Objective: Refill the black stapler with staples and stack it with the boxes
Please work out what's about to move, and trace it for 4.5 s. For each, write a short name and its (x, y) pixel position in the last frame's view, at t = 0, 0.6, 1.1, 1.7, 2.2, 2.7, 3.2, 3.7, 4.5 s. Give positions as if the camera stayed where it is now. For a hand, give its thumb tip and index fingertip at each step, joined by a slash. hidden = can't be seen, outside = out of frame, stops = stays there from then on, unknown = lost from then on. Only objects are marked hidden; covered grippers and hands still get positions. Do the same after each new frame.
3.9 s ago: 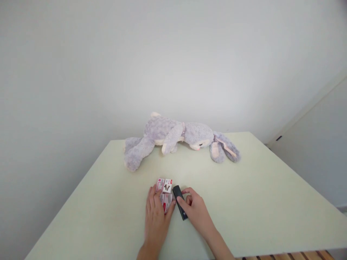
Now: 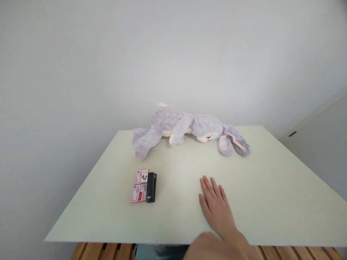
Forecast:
black stapler: (151, 187) (151, 187) (151, 187) (175, 181) (187, 178) (198, 176) stops
red and white staple box with sliding tray: (143, 192) (143, 192) (143, 192) (143, 192) (143, 192) (143, 192) (182, 204) (206, 196) (202, 194)
left hand: (231, 255)/(231, 238) (190, 200)/(190, 182) (189, 206)/(192, 189) (176, 212)/(178, 199) (182, 200)/(185, 185) (172, 194)/(174, 181) (176, 214)/(180, 201) (191, 204)/(194, 190) (190, 203)/(192, 187)
right hand: (203, 197)/(202, 180) (202, 197)/(201, 180) (183, 189)/(183, 180) (181, 188)/(170, 175) (183, 176)/(184, 175) (229, 177)/(222, 173) (202, 203)/(199, 204) (211, 194)/(213, 195) (209, 193)/(207, 195)

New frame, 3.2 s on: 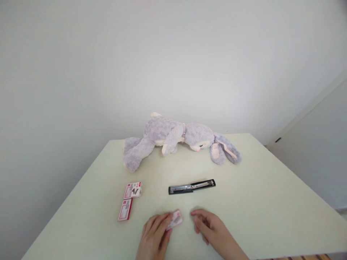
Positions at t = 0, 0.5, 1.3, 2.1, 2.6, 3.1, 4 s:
black stapler: (191, 187) (191, 187) (191, 187) (191, 187) (197, 196) (196, 196) (186, 198)
red and white staple box with sliding tray: (175, 220) (198, 210) (193, 209) (194, 217) stops
silver strip of staples: hidden hidden hidden (194, 213) (188, 198) (185, 199) hidden
left hand: (168, 231)/(173, 215) (184, 218)/(187, 202) (183, 218)/(185, 199) (174, 201)/(174, 188) (181, 207)/(181, 199) stops
right hand: (195, 216)/(193, 217) (205, 206)/(206, 206) (202, 205)/(200, 207) (197, 218)/(193, 215) (189, 199)/(187, 201) (191, 200)/(189, 198) (194, 202)/(192, 197)

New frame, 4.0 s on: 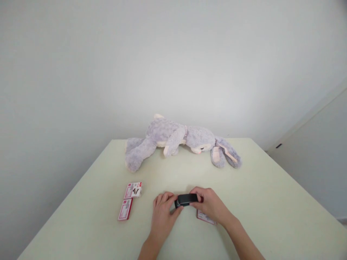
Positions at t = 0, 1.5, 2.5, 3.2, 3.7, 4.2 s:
black stapler: (187, 199) (191, 205) stops
red and white staple box with sliding tray: (205, 217) (184, 211) (182, 211) hidden hidden hidden
red-bordered staple box: (125, 209) (125, 209) (138, 219) (182, 212) stops
red-bordered staple box: (128, 191) (128, 191) (128, 191) (128, 191) (130, 189) (165, 212)
left hand: (180, 206)/(181, 198) (179, 223)/(183, 200) (143, 225)/(144, 208) (189, 227)/(186, 202) (136, 190)/(136, 176) (162, 224)/(168, 204)

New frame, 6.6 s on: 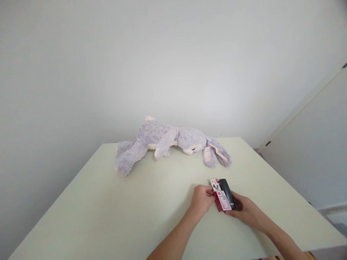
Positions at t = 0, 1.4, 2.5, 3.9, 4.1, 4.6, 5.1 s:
left hand: (220, 194)/(217, 193) (157, 219)/(158, 200) unknown
right hand: (226, 210)/(221, 194) (182, 200)/(187, 210) (180, 201)/(184, 211) (182, 207)/(177, 206) (182, 208)/(177, 207) (182, 208)/(177, 207) (182, 209)/(177, 210)

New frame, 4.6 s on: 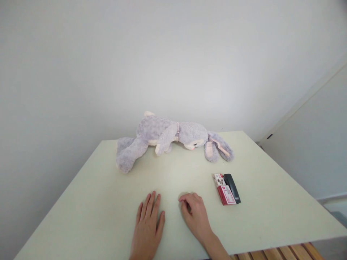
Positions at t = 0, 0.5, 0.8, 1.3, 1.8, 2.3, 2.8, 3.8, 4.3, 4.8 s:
black stapler: (232, 188) (232, 188) (232, 188) (232, 188) (232, 188) (232, 188) (232, 188) (232, 188) (180, 200) (193, 201)
red-bordered staple box: (227, 195) (227, 195) (227, 195) (227, 195) (227, 195) (227, 195) (227, 195) (229, 194) (175, 208) (153, 199)
small white box with black picture: (219, 180) (219, 180) (219, 180) (219, 180) (219, 180) (219, 180) (219, 180) (223, 180) (172, 193) (165, 196)
right hand: (185, 203)/(180, 203) (185, 205)/(180, 206) (185, 204)/(180, 207) (182, 206)/(177, 207) (182, 206)/(177, 206) (183, 206)/(177, 206) (185, 205)/(177, 205) (234, 180)/(229, 178) (180, 194)/(178, 189) (193, 196)/(191, 191)

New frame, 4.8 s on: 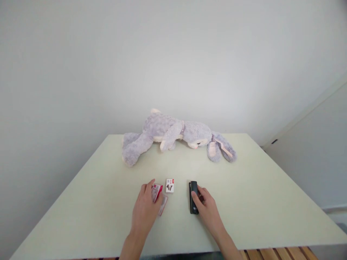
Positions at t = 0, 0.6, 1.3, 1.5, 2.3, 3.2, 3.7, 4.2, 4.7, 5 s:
black stapler: (194, 197) (193, 196) (192, 196) (182, 198) (192, 194) stops
red and white staple box with sliding tray: (163, 206) (163, 206) (176, 204) (178, 219) (183, 213) (188, 210) (174, 212) (174, 212) (189, 208) (184, 208)
red-bordered staple box: (159, 193) (157, 177) stops
red-bordered staple box: (156, 192) (144, 192) (143, 195) stops
silver strip of staples: hidden hidden hidden hidden hidden hidden (178, 200) (180, 209) hidden hidden
left hand: (160, 191)/(157, 180) (146, 199)/(152, 188) (173, 212)/(175, 198) (178, 223)/(182, 205) (173, 220)/(177, 210) (170, 217)/(175, 208) (171, 218)/(176, 204) (171, 217)/(176, 207) (170, 212)/(170, 207) (178, 215)/(179, 203)
right hand: (194, 192)/(192, 187) (192, 195)/(193, 185) (195, 202)/(190, 188) (177, 204)/(176, 194) (194, 208)/(193, 214) (197, 205)/(199, 210) (174, 200)/(173, 198) (181, 211)/(178, 212) (201, 208)/(201, 214) (196, 210)/(200, 214)

